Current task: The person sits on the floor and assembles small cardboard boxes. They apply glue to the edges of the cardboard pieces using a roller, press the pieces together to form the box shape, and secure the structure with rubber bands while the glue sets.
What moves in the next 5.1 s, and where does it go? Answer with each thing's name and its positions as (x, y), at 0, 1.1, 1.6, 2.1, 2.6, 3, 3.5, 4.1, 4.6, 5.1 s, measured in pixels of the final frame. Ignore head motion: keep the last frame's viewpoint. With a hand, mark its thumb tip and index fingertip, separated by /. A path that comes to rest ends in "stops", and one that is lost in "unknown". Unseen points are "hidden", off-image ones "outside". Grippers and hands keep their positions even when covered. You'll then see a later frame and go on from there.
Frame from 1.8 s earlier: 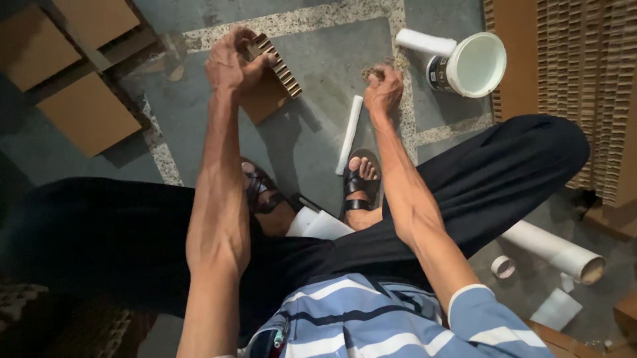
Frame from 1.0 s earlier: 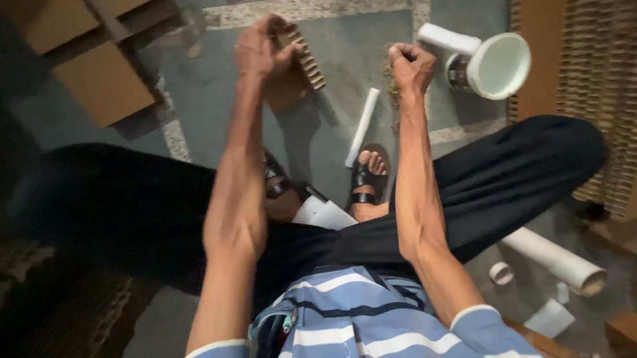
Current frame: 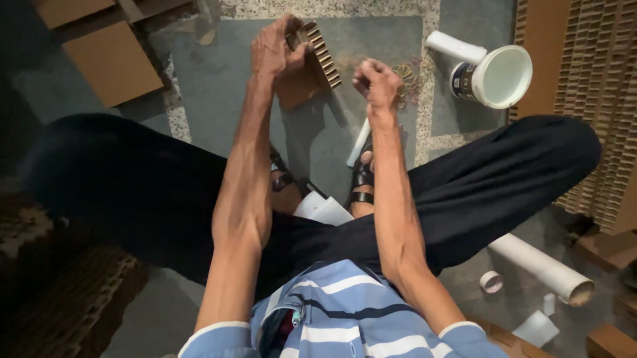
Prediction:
L-shaped honeycomb cardboard piece: (307, 68) (309, 68) (307, 68) (303, 73) (305, 72) (306, 69) (303, 67) (308, 71) (292, 72) (291, 73)
thin orange rubber band: (360, 80) (361, 71) (341, 69) (320, 57) (324, 58) (328, 55) (312, 51) (307, 50) (286, 86) (287, 88)
left hand: (309, 43)/(295, 16) (309, 45)/(300, 23) (310, 45)/(301, 22) (314, 51)/(301, 23) (315, 50)/(301, 25) (314, 47)/(300, 21) (311, 47)/(294, 19) (309, 53)/(294, 31) (241, 68)/(234, 65) (222, 57)/(213, 54)
right hand: (364, 65)/(364, 62) (361, 62)/(361, 59) (346, 62)/(344, 60) (326, 53)/(325, 53) (337, 48)/(331, 60) (342, 53)/(342, 29) (310, 73)/(329, 19) (316, 52)/(308, 20) (302, 67)/(304, 28) (300, 67)/(306, 27)

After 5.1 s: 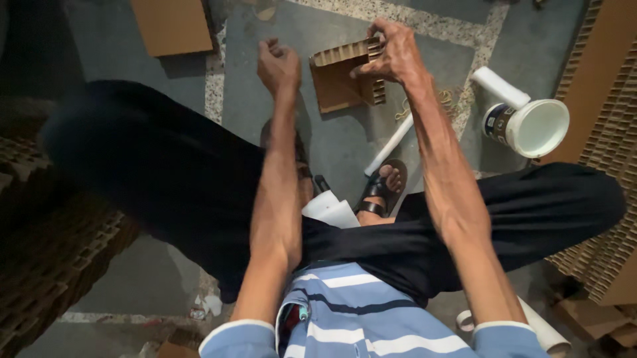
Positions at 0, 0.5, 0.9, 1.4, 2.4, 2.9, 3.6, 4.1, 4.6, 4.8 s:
L-shaped honeycomb cardboard piece: (345, 75) (347, 65) (351, 68) (345, 78) (382, 90) (382, 100) (382, 114) stops
long white foam strip: (390, 144) (390, 144) (390, 144) (390, 144) (435, 135) (507, 140) (487, 151) (473, 149) (468, 149) (468, 150)
thin orange rubber band: (336, 87) hidden hidden hidden (387, 84) (393, 93) (394, 108) (398, 111) (393, 110) (391, 109)
left hand: (286, 42)/(277, 37) (368, 69)/(350, 83) (370, 74)/(349, 78) (377, 77)/(358, 82) (348, 67)/(358, 70) (361, 74)/(367, 78) (363, 86)/(368, 89) stops
right hand: (356, 71)/(373, 35) (366, 65)/(394, 27) (372, 75)/(406, 53) (370, 99)/(402, 85) (432, 118)/(437, 119) (442, 92)/(458, 69) (442, 100)/(448, 90) (439, 100)/(440, 91) (432, 99)/(429, 93) (431, 97)/(427, 94)

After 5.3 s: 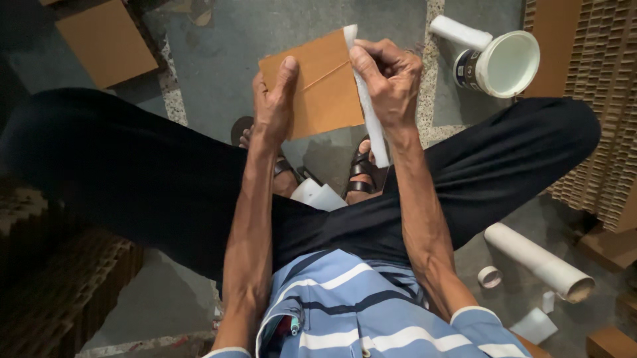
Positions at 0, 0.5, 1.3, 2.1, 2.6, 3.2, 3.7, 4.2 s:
L-shaped honeycomb cardboard piece: (316, 85) (317, 83) (320, 82) (326, 87) (332, 91) stops
long white foam strip: (366, 97) (365, 88) (380, 124) (395, 167) (416, 115) (382, 112) (416, 93) (380, 91)
thin orange rubber band: (326, 76) (325, 75) (328, 77) (333, 85) (335, 87) (331, 97) (335, 109) (335, 110)
left hand: (289, 62)/(303, 65) (287, 60)/(303, 61) (287, 60)/(301, 60) (287, 64)/(303, 69) (286, 62)/(303, 68) (292, 66)/(307, 71) (292, 68)/(307, 74) (300, 74)/(309, 73)
right hand: (356, 52)/(353, 46) (355, 39)/(354, 26) (371, 80)/(369, 71) (375, 135)/(369, 126) (402, 104)/(405, 80) (380, 90)/(369, 83) (383, 92)/(389, 80) (379, 95)/(383, 80)

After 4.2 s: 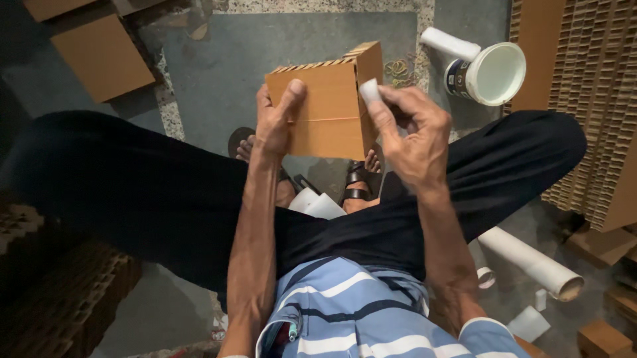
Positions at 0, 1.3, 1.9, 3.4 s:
L-shaped honeycomb cardboard piece: (328, 104) (328, 118) (327, 117) (331, 104)
long white foam strip: (376, 101) (406, 119) (388, 164) (434, 242)
thin orange rubber band: (330, 119) (338, 139) (330, 136) (335, 125)
left hand: (297, 84)/(305, 83) (308, 108)/(299, 99) (297, 105)/(297, 92) (279, 104)/(291, 92)
right hand: (375, 105)/(377, 90) (410, 60)/(405, 49) (372, 105)/(373, 88) (396, 186)/(388, 167)

